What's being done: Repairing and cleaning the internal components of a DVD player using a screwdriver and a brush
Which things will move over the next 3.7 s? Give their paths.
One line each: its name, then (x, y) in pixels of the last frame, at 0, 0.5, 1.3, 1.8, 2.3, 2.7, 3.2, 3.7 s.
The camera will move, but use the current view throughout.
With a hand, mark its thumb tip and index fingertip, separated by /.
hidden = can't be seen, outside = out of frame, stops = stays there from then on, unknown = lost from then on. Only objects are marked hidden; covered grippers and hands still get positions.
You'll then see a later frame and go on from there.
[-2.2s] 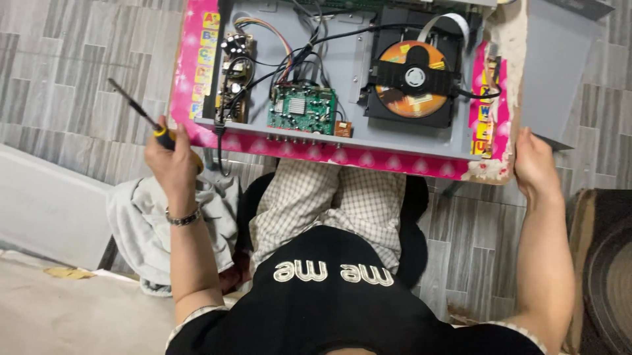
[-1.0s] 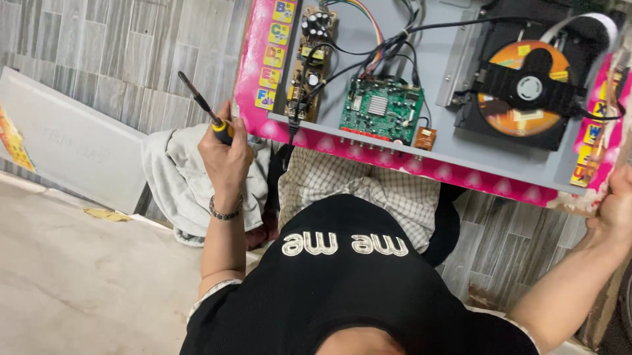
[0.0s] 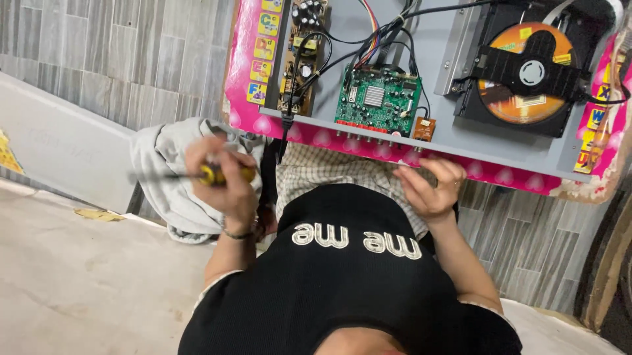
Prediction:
yellow and black screwdriver: (200, 176) (213, 134) (314, 189) (369, 206) (371, 204) stops
left hand: (228, 147)/(224, 144) (241, 119)/(230, 104) (314, 191)/(332, 173) (366, 215)/(367, 208) (369, 215)/(371, 207) (368, 215)/(372, 205) stops
right hand: (401, 175)/(401, 169) (404, 174)/(395, 165) (367, 195)/(360, 184) (389, 197)/(375, 192) (389, 193)/(376, 191) stops

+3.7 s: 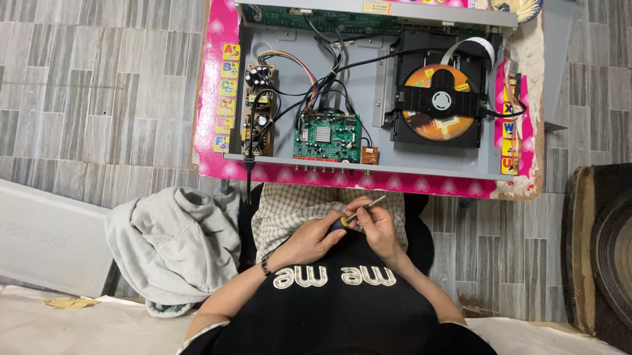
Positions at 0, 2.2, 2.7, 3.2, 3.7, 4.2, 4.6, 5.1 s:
yellow and black screwdriver: (345, 221) (345, 225) (345, 225) (345, 223) (325, 223) (326, 226) (317, 232) (308, 227)
left hand: (343, 232)/(346, 221) (343, 238)/(349, 222) (344, 238)/(351, 221) (343, 233)/(347, 215) (326, 234)/(332, 221) (328, 237)/(333, 218) (315, 250)/(316, 237) (308, 247)/(305, 234)

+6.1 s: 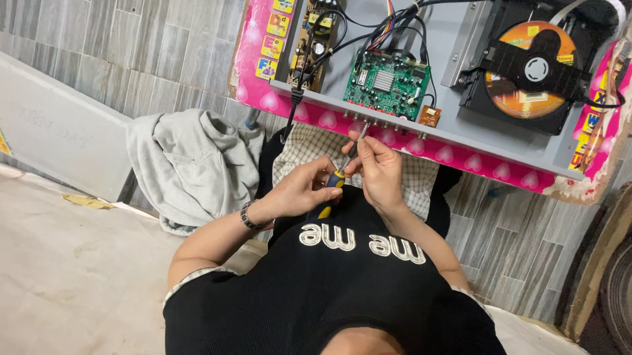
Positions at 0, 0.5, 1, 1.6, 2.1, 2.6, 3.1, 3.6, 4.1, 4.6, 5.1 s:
yellow and black screwdriver: (339, 175) (331, 179) (259, 115) (255, 115) (252, 114) (242, 138) (334, 181) (336, 178) (338, 179) (338, 178) (335, 172)
open DVD player: (440, 56) (440, 56) (435, 46) (437, 44) (455, 46) (444, 51) (443, 60) stops
left hand: (339, 193)/(336, 179) (331, 190)/(335, 176) (278, 120)/(261, 80) (276, 118)/(262, 84) (273, 113)/(258, 82) (275, 141)/(255, 117) (332, 185)/(345, 177) (335, 183)/(348, 173) (337, 184)/(350, 174) (338, 184)/(349, 171) (339, 183)/(333, 165)
right hand: (361, 141)/(352, 132) (401, 153)/(412, 146) (466, 145)/(472, 135) (465, 141)/(471, 134) (460, 135)/(471, 135) (455, 138)/(478, 136) (406, 138)/(405, 130) (399, 131)/(395, 124) (401, 129)/(396, 123) (400, 130)/(395, 123) (396, 126)/(392, 119)

